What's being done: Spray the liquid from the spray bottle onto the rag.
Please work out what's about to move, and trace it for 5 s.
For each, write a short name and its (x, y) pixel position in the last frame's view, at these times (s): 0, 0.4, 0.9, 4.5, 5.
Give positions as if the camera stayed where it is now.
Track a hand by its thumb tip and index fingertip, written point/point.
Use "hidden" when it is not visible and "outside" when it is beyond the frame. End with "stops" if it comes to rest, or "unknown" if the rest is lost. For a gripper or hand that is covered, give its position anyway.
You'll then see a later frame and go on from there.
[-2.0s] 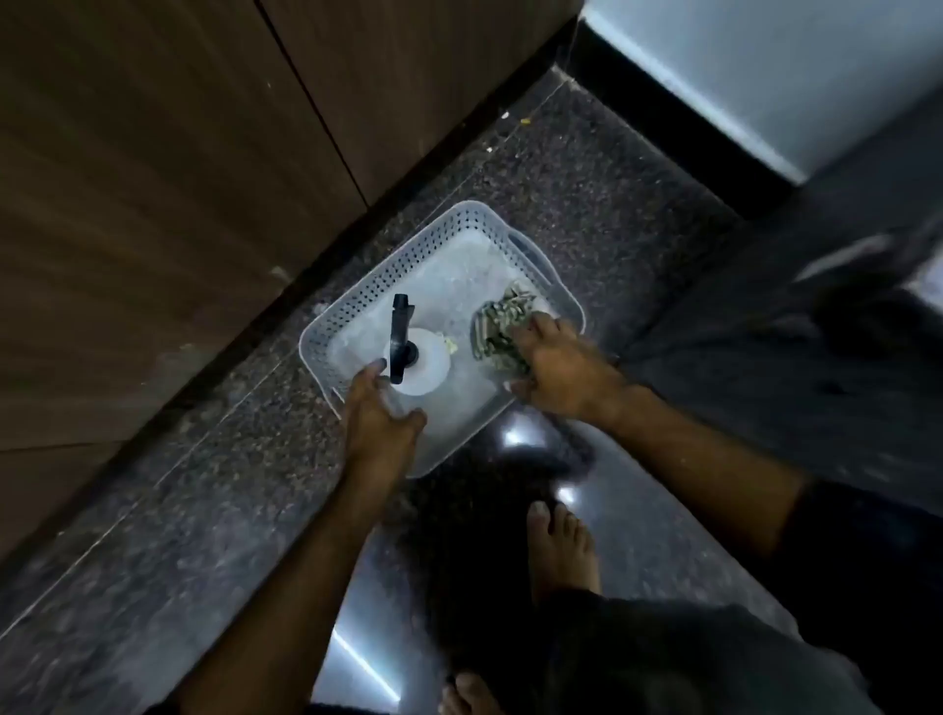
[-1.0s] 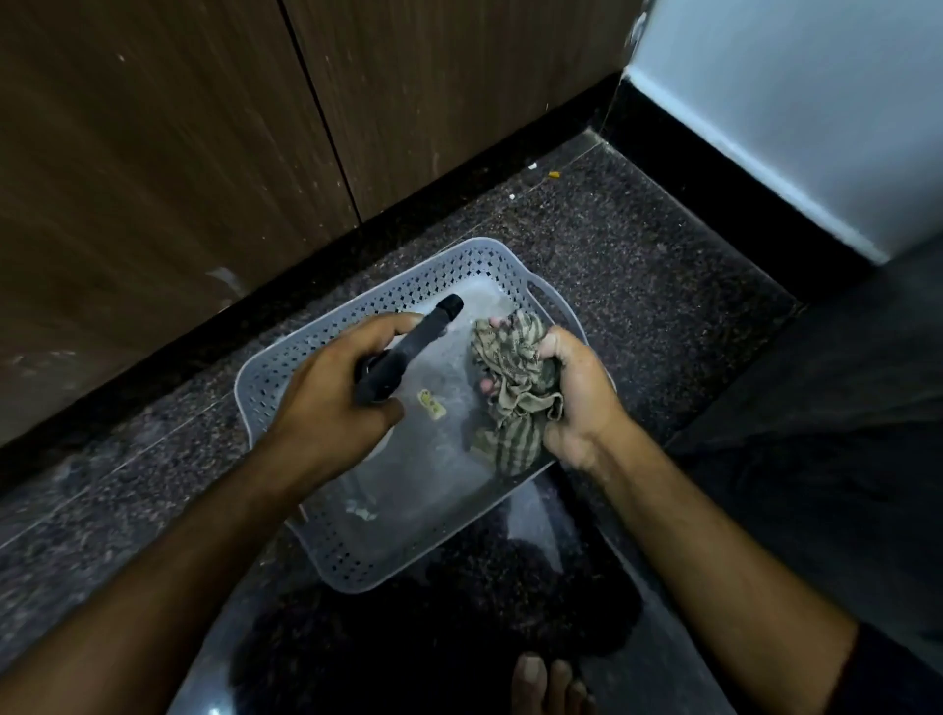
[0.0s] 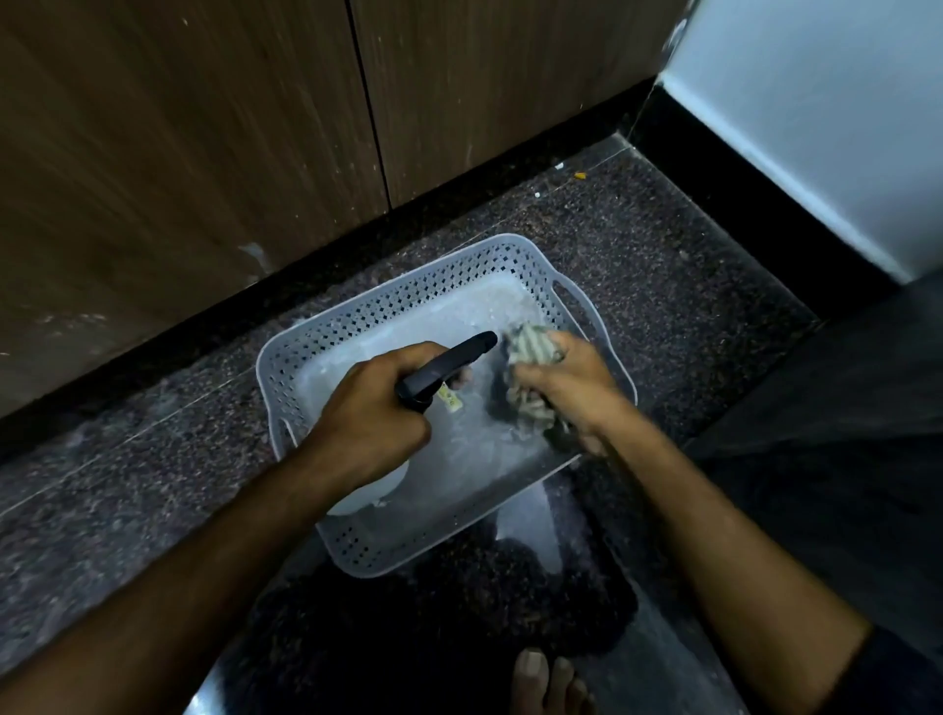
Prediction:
white spray bottle with black trigger: (380, 438) (366, 433) (349, 430) (370, 422) (393, 397)
green striped rag: (533, 376) (533, 354) (516, 350) (524, 341) (830, 77)
left hand: (414, 431)/(462, 383) (404, 413)/(456, 382) (412, 391)/(447, 376) (401, 385)/(426, 336) unknown
right hand: (505, 379)/(507, 349) (531, 326)/(499, 323) (519, 289)/(475, 330) (534, 275)/(488, 314) outside

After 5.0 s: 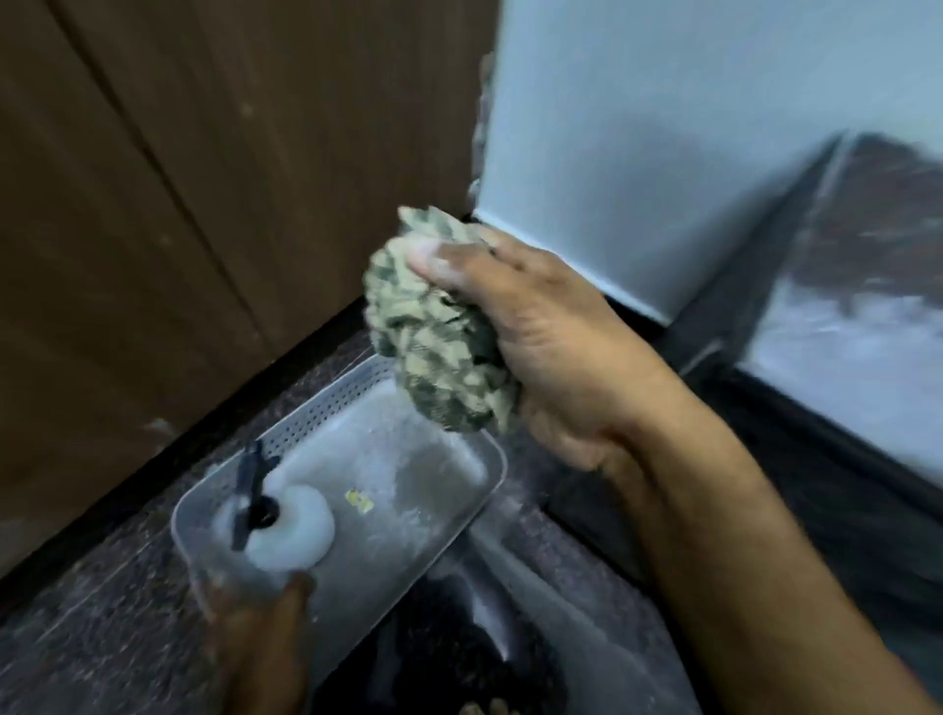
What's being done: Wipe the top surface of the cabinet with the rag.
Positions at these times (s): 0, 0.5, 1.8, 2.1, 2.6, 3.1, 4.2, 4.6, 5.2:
green striped rag: (438, 324) hidden outside outside outside outside (795, 278) (829, 296) outside

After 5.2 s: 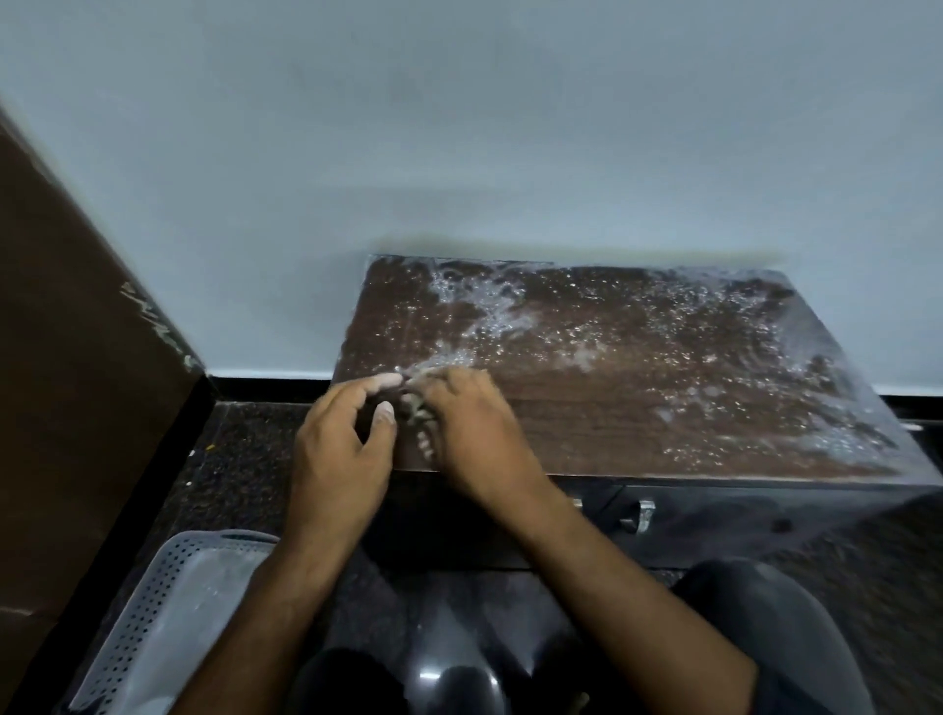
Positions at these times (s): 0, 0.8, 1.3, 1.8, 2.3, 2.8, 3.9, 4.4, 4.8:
green striped rag: (421, 416) (605, 397) (579, 396) (615, 406) (629, 440) (576, 429) (506, 364) (396, 370) (367, 376)
left hand: (384, 408)/(398, 379) (455, 411)/(474, 389) (462, 409)/(483, 390) (542, 434)/(561, 417) (587, 427)/(599, 410) (538, 399)/(552, 399) (364, 382)/(379, 372) (307, 400)/(317, 371) (276, 398)/(291, 377)
right hand: (426, 413)/(417, 378) (618, 402)/(618, 368) (583, 393)/(577, 356) (623, 413)/(618, 375) (638, 462)/(629, 418) (583, 444)/(568, 411) (513, 368)/(507, 342) (402, 373)/(394, 340) (379, 379)/(359, 350)

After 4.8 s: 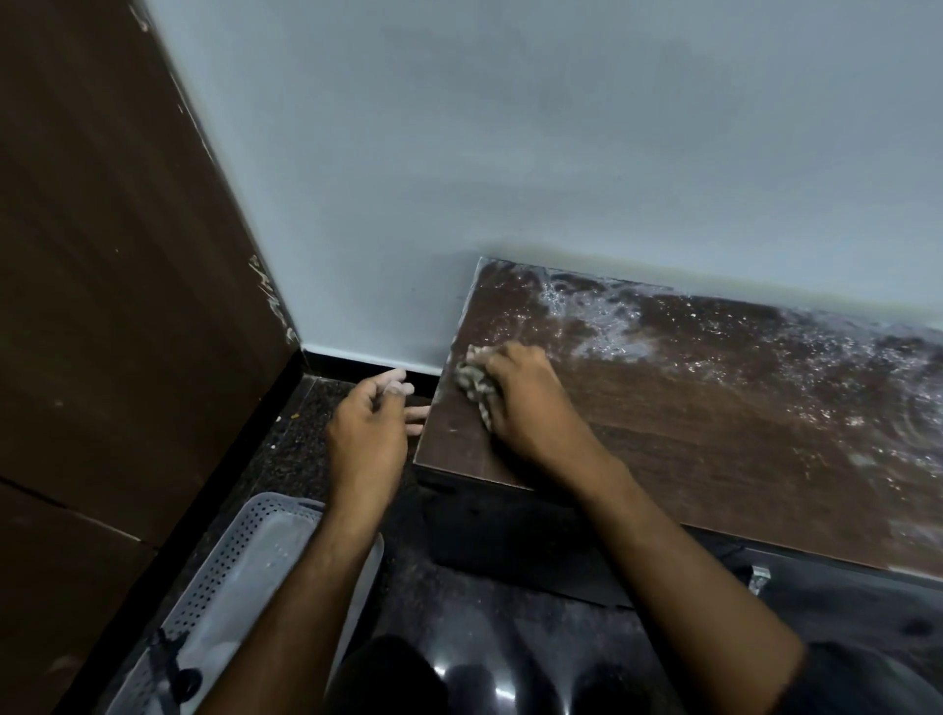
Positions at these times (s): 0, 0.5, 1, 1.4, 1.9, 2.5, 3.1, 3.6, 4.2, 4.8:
green striped rag: (476, 382) (456, 357) (479, 395) (595, 401) (612, 369) (702, 374) (656, 458) (513, 362) (480, 426) (507, 352)
left hand: (391, 390)/(406, 371) (399, 394)/(412, 376) (410, 399)/(430, 385) (464, 395)/(486, 385) (527, 372)/(542, 346) (631, 383)/(644, 348) (616, 401)/(632, 373) (498, 375)/(507, 348) (442, 364)/(447, 343) (407, 362)/(424, 347)
right hand: (488, 387)/(471, 355) (463, 357)/(449, 331) (487, 399)/(471, 363) (598, 405)/(582, 379) (616, 370)/(605, 342) (708, 374)/(702, 348) (672, 475)/(644, 432) (505, 391)/(499, 357) (494, 441)/(469, 400) (512, 358)/(504, 326)

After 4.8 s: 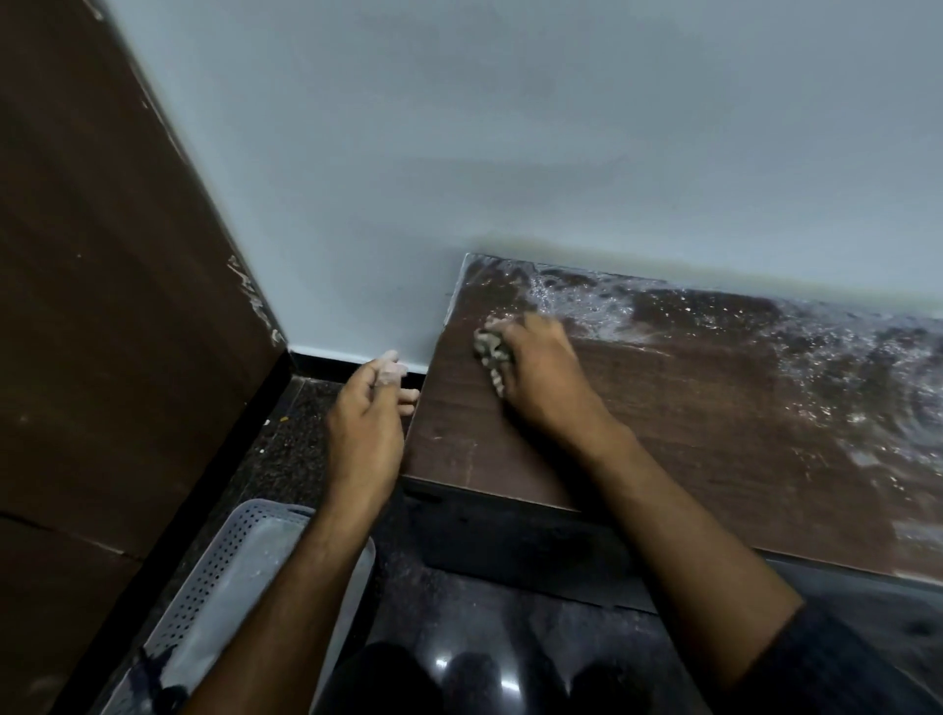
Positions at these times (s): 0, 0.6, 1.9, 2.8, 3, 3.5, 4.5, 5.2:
green striped rag: (494, 352) (472, 386) (552, 426) (656, 417) (508, 407) (476, 395) (454, 292) (461, 264)
left hand: (386, 367)/(404, 351) (377, 353)/(410, 362) (462, 407)/(437, 364) (473, 387)/(448, 338) (491, 381)/(478, 327) (444, 331)/(451, 308) (407, 281)/(431, 285) (387, 274)/(416, 279)
right hand: (499, 359)/(490, 325) (476, 402)/(467, 361) (562, 431)/(536, 392) (651, 424)/(637, 385) (509, 416)/(495, 368) (480, 401)/(462, 367) (452, 296)/(449, 269) (461, 269)/(462, 247)

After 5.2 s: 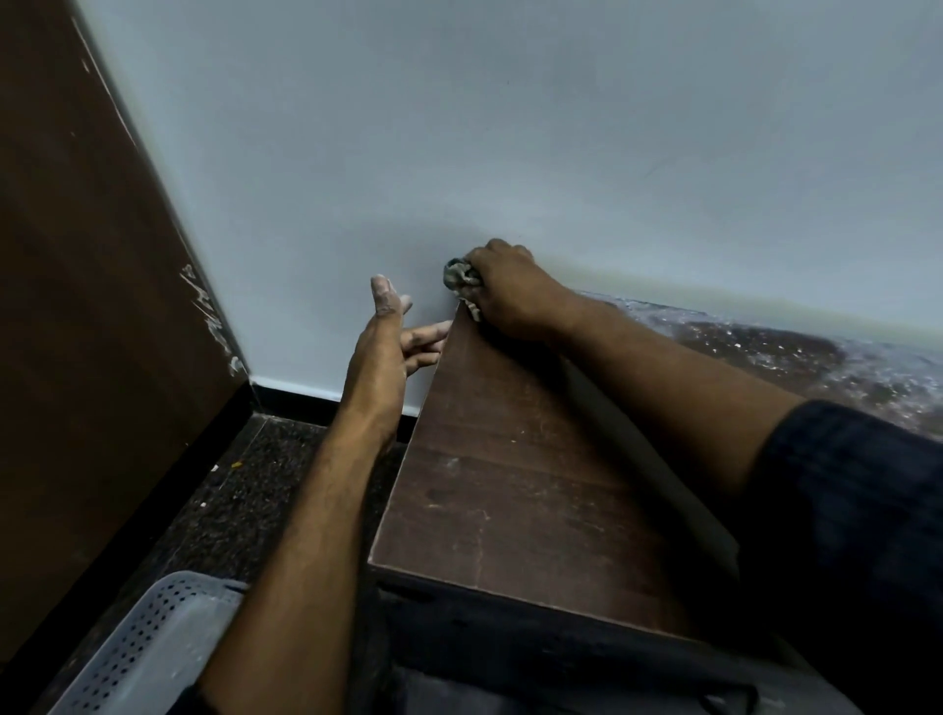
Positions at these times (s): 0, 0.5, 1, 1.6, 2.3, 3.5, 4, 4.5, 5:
green striped rag: (464, 282) (449, 361) (431, 534) (553, 434) (747, 401) (739, 332) (716, 355) (699, 342) (698, 338)
left hand: (375, 281)/(410, 295) (370, 289)/(424, 320) (410, 308)/(433, 326) (508, 383)/(513, 359) (666, 427)/(666, 400) (679, 430)/(694, 396) (686, 431)/(696, 397) (601, 384)/(599, 343) (533, 340)/(537, 305)
right hand: (465, 286)/(466, 263) (449, 359)/(441, 336) (440, 542)/(410, 491) (552, 444)/(534, 396) (750, 405)/(740, 366) (743, 334)/(737, 317) (722, 357)/(708, 333) (709, 349)/(695, 321) (701, 341)/(689, 321)

